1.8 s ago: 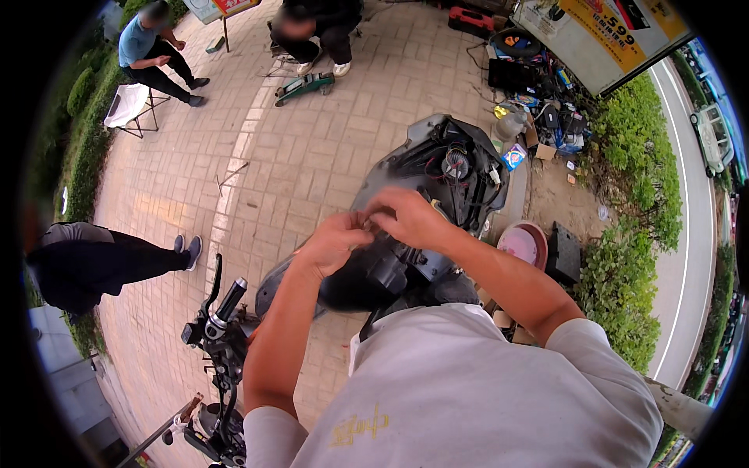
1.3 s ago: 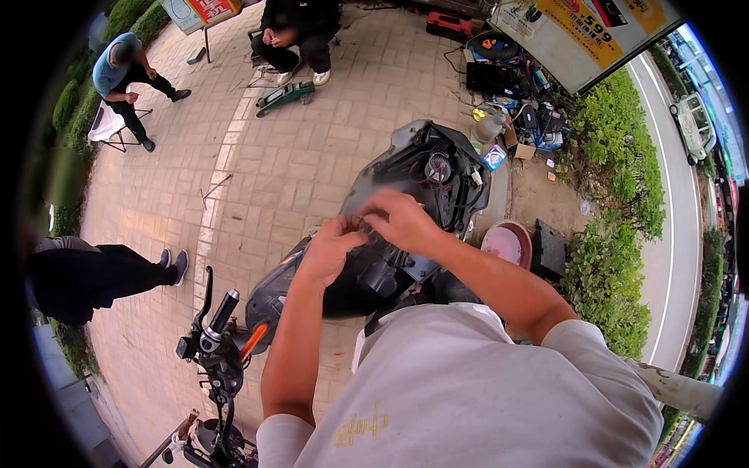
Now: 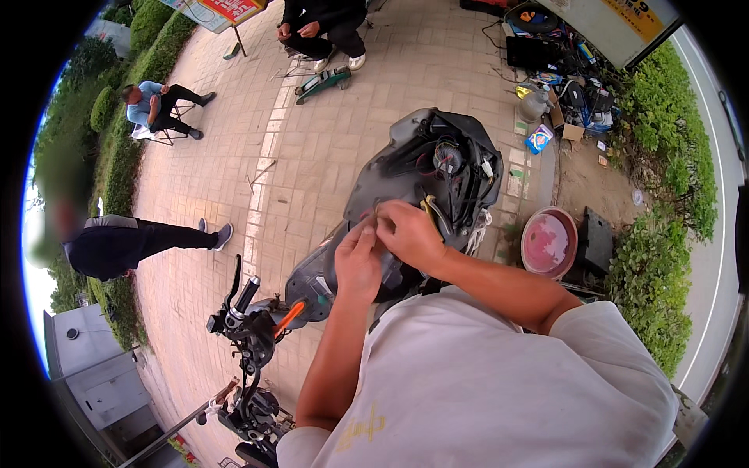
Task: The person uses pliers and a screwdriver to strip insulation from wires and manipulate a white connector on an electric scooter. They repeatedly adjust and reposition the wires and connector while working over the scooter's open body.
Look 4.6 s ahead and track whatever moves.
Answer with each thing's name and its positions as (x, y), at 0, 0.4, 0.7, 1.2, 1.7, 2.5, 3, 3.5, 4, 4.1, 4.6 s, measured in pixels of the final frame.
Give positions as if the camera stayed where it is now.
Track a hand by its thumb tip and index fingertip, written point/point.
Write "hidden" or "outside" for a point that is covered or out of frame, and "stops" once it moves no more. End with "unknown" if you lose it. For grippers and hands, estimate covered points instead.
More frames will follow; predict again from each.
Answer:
white connector with short wires: hidden hidden hidden hidden (394, 217) (378, 212) (360, 215) (360, 219) (359, 222) (351, 223) (347, 225)
left hand: (368, 227)/(377, 214) (368, 219)/(377, 211) (369, 217)/(375, 211) (373, 215)/(379, 208) (384, 219)/(385, 209) (379, 216)/(376, 211) (366, 214)/(366, 210) (367, 220)/(367, 215) (356, 224)/(357, 221) (352, 224)/(348, 219) (347, 226)/(341, 224)
right hand: (381, 222)/(384, 219) (379, 221)/(383, 216) (380, 214)/(382, 220) (377, 211)/(379, 218) (399, 208)/(393, 212) (390, 212)/(390, 204) (373, 210)/(374, 205) (379, 206)/(376, 205) (366, 225)/(364, 219) (360, 226)/(360, 221) (360, 223)/(358, 219)

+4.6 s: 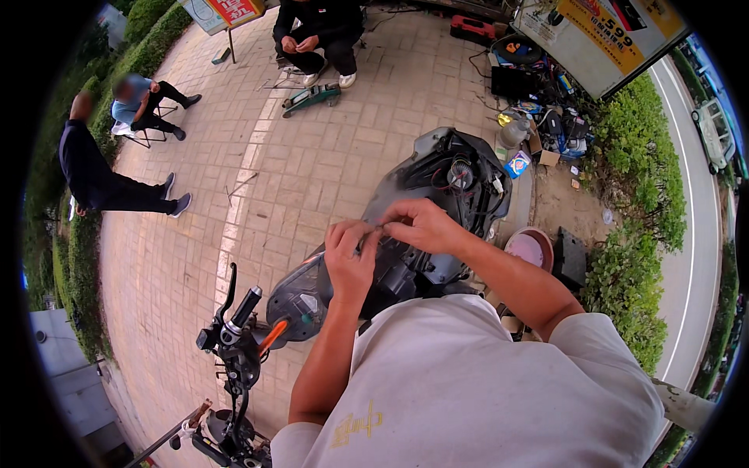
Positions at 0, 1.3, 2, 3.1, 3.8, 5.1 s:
white connector with short wires: (374, 232) (383, 233) (396, 251) (406, 229) (404, 231) (387, 246)
left hand: (375, 232)/(370, 230) (384, 221)/(392, 223) (395, 232)/(404, 235) (410, 224)/(416, 229) (406, 236)/(403, 223) (399, 253)/(395, 251)
right hand: (388, 230)/(383, 227) (392, 231)/(393, 221) (403, 236)/(402, 231) (414, 229)/(417, 227) (407, 228)/(408, 231) (404, 249)/(400, 244)

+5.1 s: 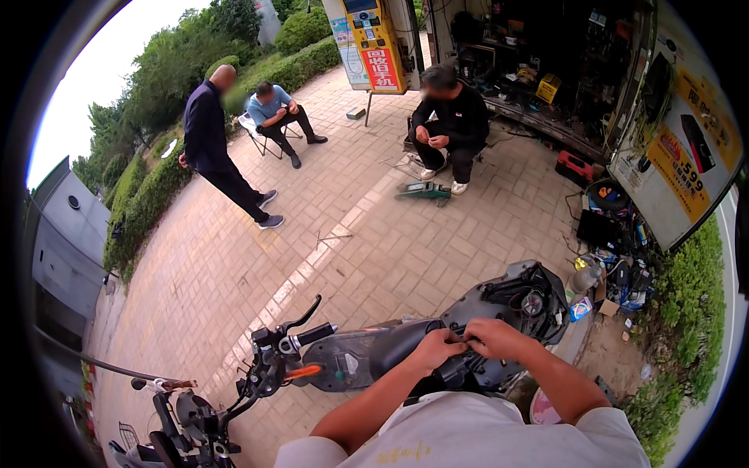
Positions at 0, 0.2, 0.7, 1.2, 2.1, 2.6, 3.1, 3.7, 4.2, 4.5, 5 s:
white connector with short wires: (458, 338) (456, 337) (464, 330) (451, 341) (453, 324) (454, 323) (457, 316) (457, 325) stops
left hand: (465, 347)/(461, 345) (463, 342)/(457, 340) (464, 333)/(463, 328) (464, 329)/(462, 332) (460, 331)/(455, 321) (459, 327)/(455, 321) (454, 322)/(453, 320) (453, 319)/(448, 320) (454, 328)/(453, 324) (455, 327)/(452, 324) (453, 333)/(455, 324)
right hand: (471, 344)/(469, 339) (470, 343)/(468, 338) (473, 332)/(472, 328) (471, 329)/(468, 325) (469, 326)/(467, 320) (469, 324)/(466, 316) (467, 322)/(464, 314) (467, 331)/(464, 321) (467, 335)/(464, 327) stops

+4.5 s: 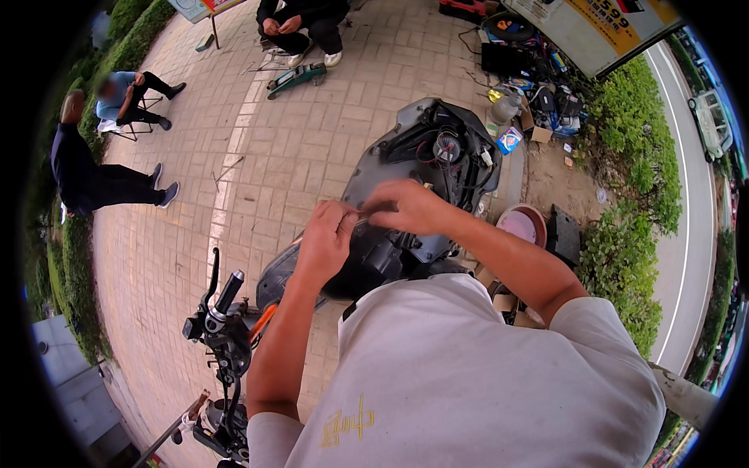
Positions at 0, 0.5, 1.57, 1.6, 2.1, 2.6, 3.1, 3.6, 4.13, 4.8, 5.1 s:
white connector with short wires: (357, 216) (350, 217) (372, 208) (372, 208) (356, 189) (362, 180) (360, 185) (379, 178) (368, 179) (348, 171) (341, 169)
left hand: (354, 216)/(351, 213) (355, 224)/(351, 213) (370, 220)/(367, 214) (370, 220)/(367, 214) (353, 206)/(349, 196) (361, 199)/(376, 195) (362, 195)/(375, 198) (392, 198)/(389, 198) (374, 200)/(371, 197) (352, 201)/(353, 201) (346, 199)/(345, 198)
right hand: (375, 222)/(367, 211) (370, 218)/(366, 212) (381, 214)/(377, 208) (381, 214)/(378, 208) (383, 196)/(383, 193) (383, 211)/(369, 199) (391, 196)/(376, 193) (381, 184)/(377, 189) (371, 192)/(372, 195) (398, 184)/(397, 179) (406, 218)/(404, 206)

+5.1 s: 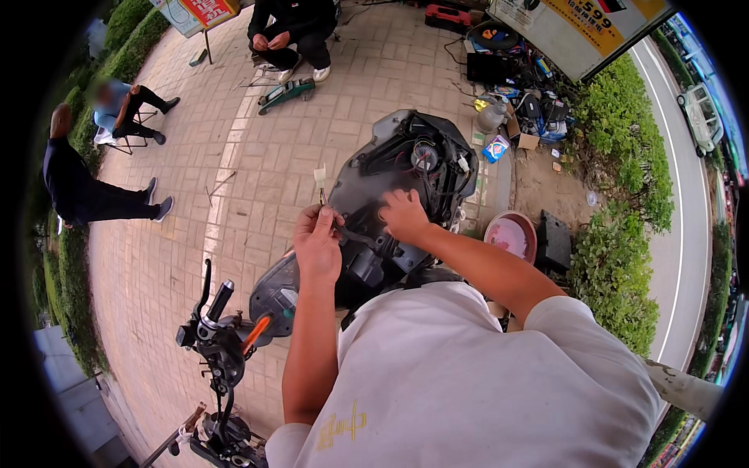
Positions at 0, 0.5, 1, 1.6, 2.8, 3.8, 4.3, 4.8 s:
white connector with short wires: (321, 181) (322, 201) (385, 144) (383, 151) (356, 175) (391, 147) (408, 135) (397, 149)
roll of black electrical tape: (385, 213) (378, 204) hidden hidden hidden (387, 198) (433, 208) (423, 229)
left hand: (326, 209)/(325, 209) (354, 220)/(343, 212) (414, 220)/(398, 199) (374, 220)/(377, 224) (359, 274)/(369, 276) (394, 223)/(366, 206) (429, 226)/(405, 201) (403, 257)/(401, 245)
right hand: (389, 228)/(387, 216) (390, 217)/(384, 211) (401, 237)/(388, 226) (399, 272)/(383, 262) (373, 315)/(351, 304) (398, 195)/(384, 198) (449, 209)/(434, 211) (429, 261)/(431, 237)

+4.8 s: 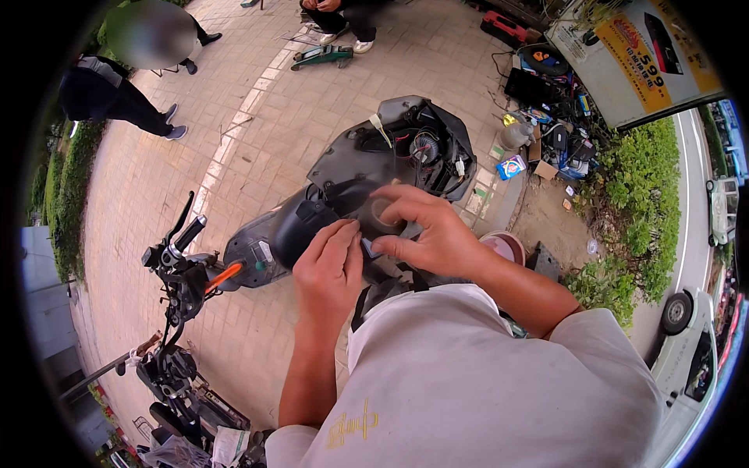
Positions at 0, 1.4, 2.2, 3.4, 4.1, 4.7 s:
white connector with short wires: (379, 126) (396, 117) (388, 123) (352, 153) (347, 162) (355, 162)
roll of black electrical tape: (382, 213) (446, 202) (411, 229) (395, 163) (378, 175) (374, 181)
left hand: (355, 237)/(355, 224) (426, 217)/(426, 205) (388, 227)/(388, 223) (371, 186)/(356, 179) (356, 190)/(354, 183) (355, 193)/(354, 182)
right hand: (380, 249)/(390, 225) (444, 217)/(442, 207) (411, 239)/(415, 231) (410, 159)/(402, 165) (381, 169)/(377, 172) (374, 171)/(375, 181)

